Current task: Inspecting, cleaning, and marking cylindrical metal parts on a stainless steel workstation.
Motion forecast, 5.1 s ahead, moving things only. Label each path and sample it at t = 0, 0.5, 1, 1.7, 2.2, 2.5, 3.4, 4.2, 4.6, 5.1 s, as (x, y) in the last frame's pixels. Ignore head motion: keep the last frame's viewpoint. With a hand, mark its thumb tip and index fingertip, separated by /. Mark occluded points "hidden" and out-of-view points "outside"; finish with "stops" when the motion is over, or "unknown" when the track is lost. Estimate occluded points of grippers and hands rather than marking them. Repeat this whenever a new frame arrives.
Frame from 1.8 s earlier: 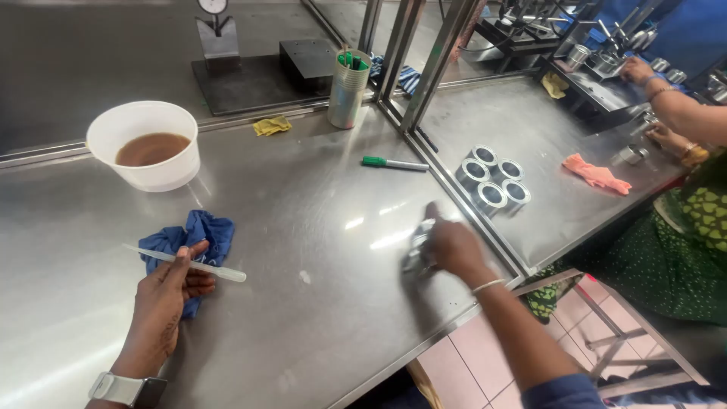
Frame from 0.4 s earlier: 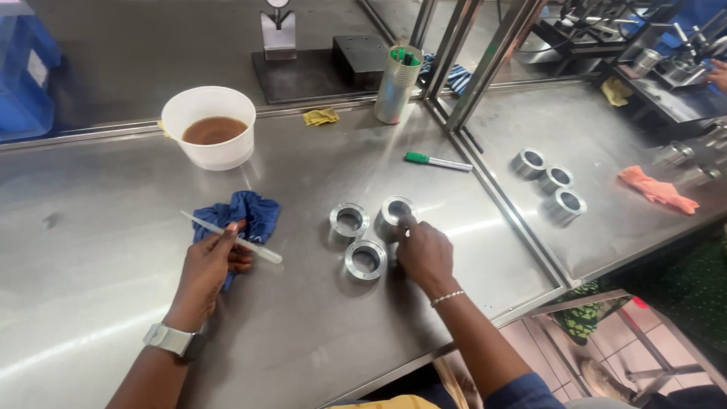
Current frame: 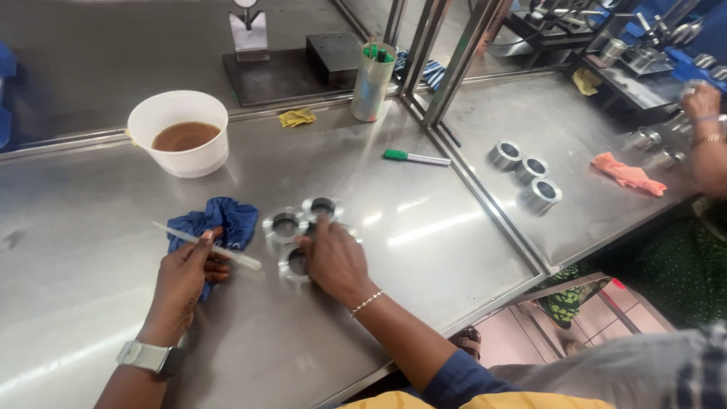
clear plastic pipette: (209, 247) (209, 241) (212, 241) (213, 244) (208, 236) (211, 237) (213, 222) (269, 227) (206, 294) (208, 304)
silver marker with green cap: (416, 158) (416, 158) (416, 158) (416, 158) (416, 158) (416, 158) (416, 158) (416, 158) (414, 160) (310, 287)
cylindrical metal part: (323, 211) (300, 202) stops
cylindrical metal part: (346, 239) (324, 238) stops
cylindrical metal part: (532, 169) (536, 158) (517, 169) (336, 195) (330, 186) stops
cylindrical metal part: (543, 194) (527, 191) hidden hidden (352, 216) stops
cylindrical metal part: (505, 155) (505, 155) (505, 155) (505, 155) (505, 148) (478, 160) (366, 188) stops
left hand: (210, 233)/(222, 234) (209, 230)/(220, 230) (216, 230)/(227, 236) (215, 233)/(226, 244) (217, 228)/(223, 231) (222, 232)/(224, 229) (206, 215)/(223, 207) (211, 220)/(230, 215) (205, 219)/(223, 219) (291, 292)/(291, 271)
right hand: (304, 237)/(325, 221) (519, 167)/(539, 160) (513, 181)/(520, 180) (334, 215)/(340, 208) (491, 165)/(506, 147) (473, 171)/(485, 168) (289, 264)/(269, 222) (290, 224)/(284, 215) (419, 165)/(426, 153) (335, 231)/(327, 226)

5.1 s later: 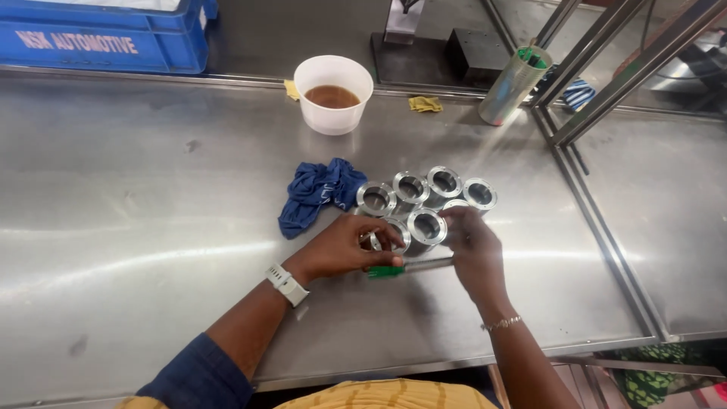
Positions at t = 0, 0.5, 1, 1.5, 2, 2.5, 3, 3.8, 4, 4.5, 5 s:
clear plastic pipette: (322, 250) (326, 261) (332, 273) (337, 271) (307, 242) (306, 252) (308, 257) (315, 264) (308, 241) (320, 246) (313, 243)
silver marker with green cap: (416, 267) (406, 208) (415, 192) (432, 207) (585, 63) (541, 58) hidden hidden hidden hidden hidden
black marker with green cap: hidden hidden hidden hidden hidden hidden hidden (351, 260) (335, 219) (345, 211) (337, 210)
left hand: (401, 264)/(401, 246) (387, 220)/(380, 215) (380, 204)/(379, 241) (377, 203)/(379, 233) (322, 183)/(337, 195) (325, 185)/(337, 199) (329, 190)/(341, 202) (371, 222)/(371, 200) (319, 172)/(337, 169) (311, 174)/(328, 180) (301, 170)/(318, 175)
right hand: (448, 224)/(441, 217) (426, 190)/(425, 189) (406, 180)/(402, 195) (423, 200)/(417, 204) (585, 75)/(601, 69) (545, 65)/(543, 52) (555, 65)/(564, 72) (359, 210)/(359, 206) (384, 188)/(380, 176) (354, 232)/(364, 219) (351, 230)/(359, 233)

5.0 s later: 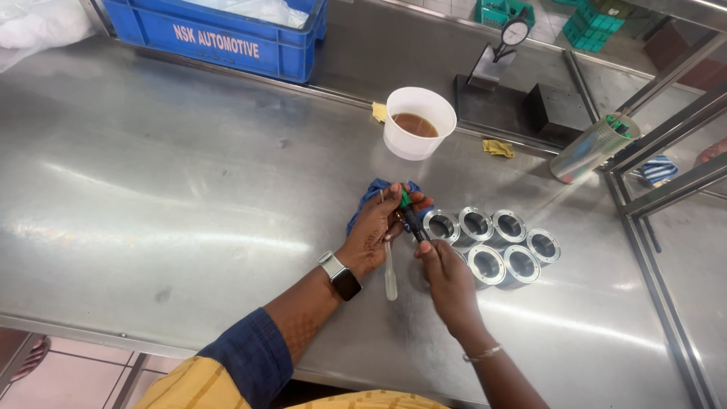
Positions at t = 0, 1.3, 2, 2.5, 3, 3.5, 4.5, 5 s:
black marker with green cap: (416, 225) (496, 206) (454, 198) (507, 196) (504, 195) (544, 194) (585, 213) (573, 222)
left hand: (392, 182)/(405, 190) (395, 203)/(384, 205) stops
right hand: (426, 246)/(430, 251) (495, 198)/(496, 205) (441, 196)/(456, 195) (495, 188)/(510, 192) (492, 189)/(510, 188) (532, 186)/(547, 191) (572, 205)/(588, 215) (564, 213)/(583, 219)

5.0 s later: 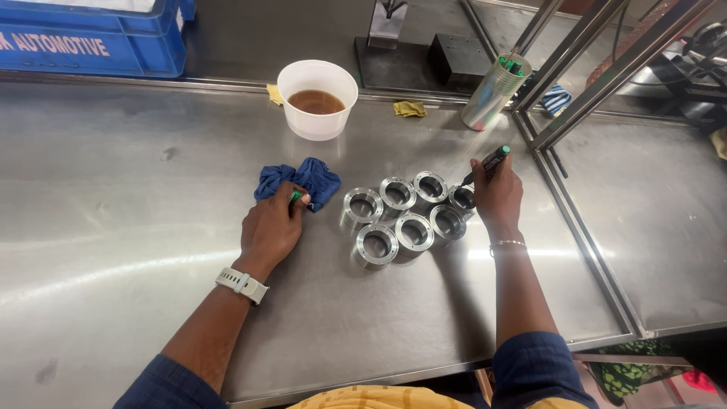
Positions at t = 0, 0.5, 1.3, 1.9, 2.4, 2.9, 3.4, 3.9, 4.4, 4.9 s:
clear plastic pipette: hidden hidden hidden (280, 245) (283, 245) (283, 247) (297, 250) (302, 259) (301, 260) (291, 251)
black marker with green cap: (484, 168) (474, 188) (436, 195) (432, 198) (379, 211) (371, 217) (357, 218) (333, 225) (356, 220) (536, 225)
left hand: (306, 196)/(298, 199) (306, 193)/(298, 198) (296, 172)/(299, 177) (290, 171)/(302, 178) (289, 172)/(305, 181) (288, 173)/(303, 181) (292, 177)/(328, 194) (304, 180)/(327, 200) (316, 187)/(341, 202) (292, 180)/(320, 195)
right hand: (474, 161)/(492, 163) (460, 183)/(477, 184) (425, 193)/(441, 188) (424, 195)/(439, 192) (371, 211)/(388, 203) (363, 219)/(378, 211) (358, 218)/(373, 202) (338, 230)/(351, 210) (347, 227)/(357, 209) (523, 239)/(534, 217)

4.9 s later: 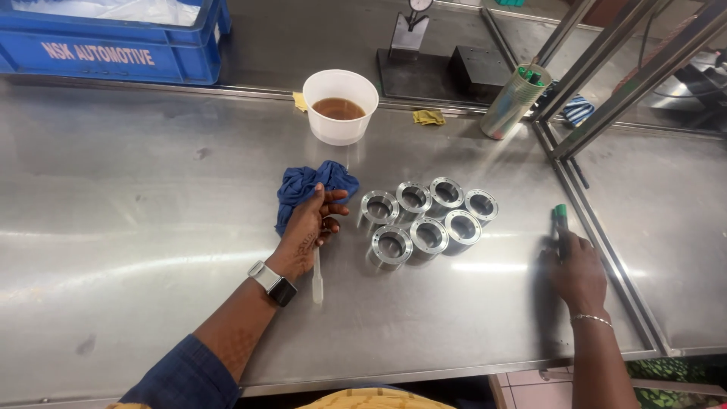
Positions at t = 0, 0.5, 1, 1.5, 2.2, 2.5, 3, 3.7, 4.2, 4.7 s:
clear plastic pipette: (316, 252) (331, 240) (367, 98) (360, 98) (365, 97) (367, 85) (391, 91) (467, 184) (461, 191) (460, 191)
black marker with green cap: (562, 236) (587, 247) stops
blue cloth rag: (315, 191) (315, 191) (315, 196) (306, 201) (303, 214) stops
left hand: (320, 184)/(345, 199) (285, 192)/(315, 183) (336, 213)/(321, 198) (339, 209)/(316, 203) (337, 209)/(316, 206) (337, 207)/(316, 204) (337, 206)/(317, 201) (335, 221)/(313, 224) stops
right hand: (549, 250)/(561, 229) (334, 271)/(330, 246) (382, 88)/(383, 87) (366, 89)/(378, 92) (365, 89)/(378, 94) (378, 75)/(394, 80) (396, 75)/(405, 84) (507, 181)/(494, 186) (491, 186)/(484, 190) (492, 186)/(486, 193)

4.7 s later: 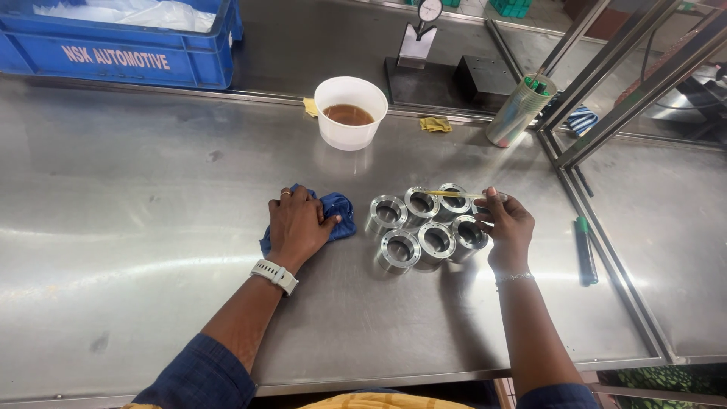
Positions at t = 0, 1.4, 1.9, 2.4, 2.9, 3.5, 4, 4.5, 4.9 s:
clear plastic pipette: (461, 194) (484, 207) (482, 210) (470, 212) (469, 210) (454, 199) (434, 196) (432, 195) (425, 209)
right hand: (492, 190)/(485, 196) (513, 202)/(509, 208) (514, 203)/(505, 209) (498, 204)/(491, 209) (497, 202)/(492, 206) (487, 194)/(479, 197) (461, 186)/(456, 193) (461, 186)/(456, 191) (456, 198)/(451, 202)

